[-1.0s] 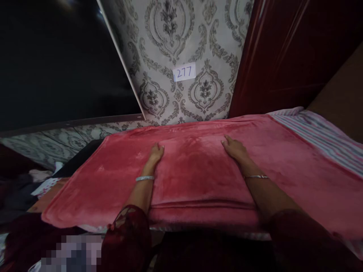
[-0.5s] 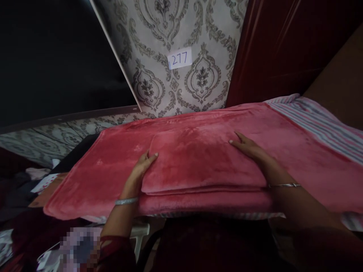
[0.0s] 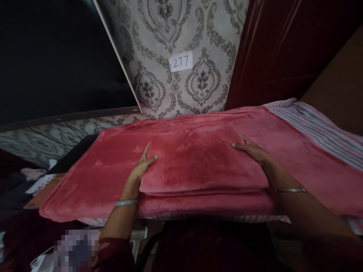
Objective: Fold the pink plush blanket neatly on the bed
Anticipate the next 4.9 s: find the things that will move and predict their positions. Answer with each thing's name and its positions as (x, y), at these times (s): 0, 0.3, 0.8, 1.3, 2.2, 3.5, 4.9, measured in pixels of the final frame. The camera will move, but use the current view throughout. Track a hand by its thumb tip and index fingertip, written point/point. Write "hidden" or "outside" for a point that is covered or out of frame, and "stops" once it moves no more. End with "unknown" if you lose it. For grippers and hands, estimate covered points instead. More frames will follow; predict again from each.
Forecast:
folded pink plush blanket: (200, 159) (197, 147) (197, 145) (196, 146) (194, 146) (196, 146) (193, 148)
left hand: (159, 155)/(152, 143) (153, 143)/(145, 129) (158, 155)/(158, 151) (158, 158)/(156, 154) (150, 164)/(146, 164) (151, 164)/(147, 164) (188, 158)/(182, 144)
right hand: (229, 143)/(228, 132) (234, 129)/(234, 117) (234, 145)/(229, 142) (235, 149)/(231, 146) (244, 163)/(246, 156) (242, 161)/(245, 163) (200, 156)/(198, 143)

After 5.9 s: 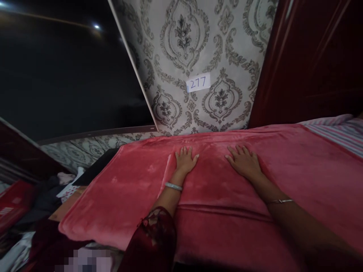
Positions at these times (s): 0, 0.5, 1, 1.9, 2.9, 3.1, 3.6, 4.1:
left hand: (197, 155)/(190, 148) (184, 142)/(180, 145) (173, 143)/(172, 143) (176, 144)/(173, 143) (206, 162)/(199, 151) (205, 162)/(199, 151) (223, 187)/(220, 168) (224, 195)/(225, 176)
right hand: (227, 155)/(229, 147) (227, 154)/(228, 147) (227, 154)/(229, 146) (234, 146)/(238, 144) (235, 146)/(238, 143) (234, 146)/(236, 141) (210, 159)/(203, 152) (216, 150)/(214, 144)

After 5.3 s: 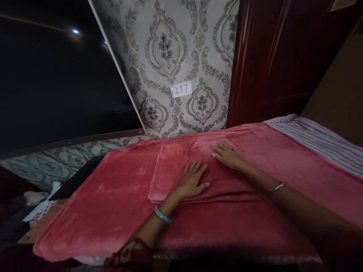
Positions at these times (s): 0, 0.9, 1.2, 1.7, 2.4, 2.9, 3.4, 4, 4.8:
left hand: (209, 184)/(207, 166) (186, 152)/(181, 147) (179, 152)/(174, 148) (175, 156)/(171, 151) (175, 156)/(170, 151) (188, 175)/(186, 162) (186, 174)/(185, 164) (160, 174)/(157, 180) (155, 179)/(153, 180)
right hand: (213, 153)/(212, 146) (206, 155)/(207, 147) (217, 155)/(218, 148) (183, 156)/(180, 150) (229, 155)/(231, 149) (191, 176)/(191, 163) (239, 179)/(239, 164) (254, 182)/(252, 178) (256, 183)/(260, 193)

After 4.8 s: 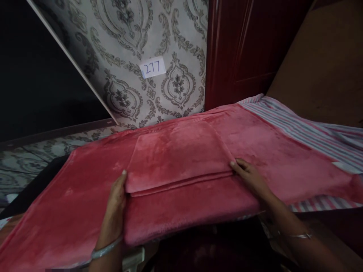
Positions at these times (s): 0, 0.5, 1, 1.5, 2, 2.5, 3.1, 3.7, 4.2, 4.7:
folded pink plush blanket: (178, 154) (175, 155) (179, 155) (179, 155) (179, 155) (179, 155) (179, 155) (179, 155) (174, 126) (188, 174)
left hand: (130, 175)/(129, 176) (126, 170)/(126, 172) (170, 140)/(164, 131) (167, 141)/(161, 135) (154, 135)/(152, 135) (158, 154)/(154, 146) (154, 163)/(156, 154) (138, 193)/(144, 178) (92, 140)/(97, 122) unknown
right hand: (229, 162)/(232, 170) (227, 163)/(226, 167) (196, 137)/(197, 126) (195, 145)/(196, 136) (196, 145)/(197, 136) (196, 144)/(198, 135) (183, 175)/(178, 160) (225, 171)/(213, 157) (242, 98)/(235, 83) (209, 130)/(208, 134)

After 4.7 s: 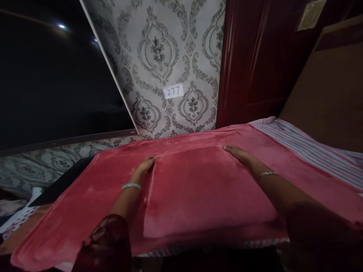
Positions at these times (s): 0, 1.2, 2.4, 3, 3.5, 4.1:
right hand: (220, 145)/(219, 148) (200, 158)/(200, 151) (199, 195)/(198, 177) (245, 184)/(238, 170) (195, 155)/(190, 149) (212, 149)/(212, 150)

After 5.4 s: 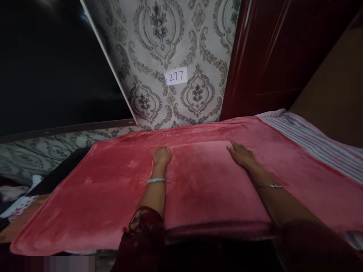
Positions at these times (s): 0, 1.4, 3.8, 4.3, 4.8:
folded pink plush blanket: (205, 181) (205, 181) (203, 184) (205, 157) (194, 168)
left hand: (168, 147)/(166, 150) (168, 196)/(170, 179) (152, 190)/(160, 185) (143, 127)/(145, 132) (163, 145)/(160, 142)
right hand: (227, 146)/(229, 142) (263, 190)/(261, 170) unknown

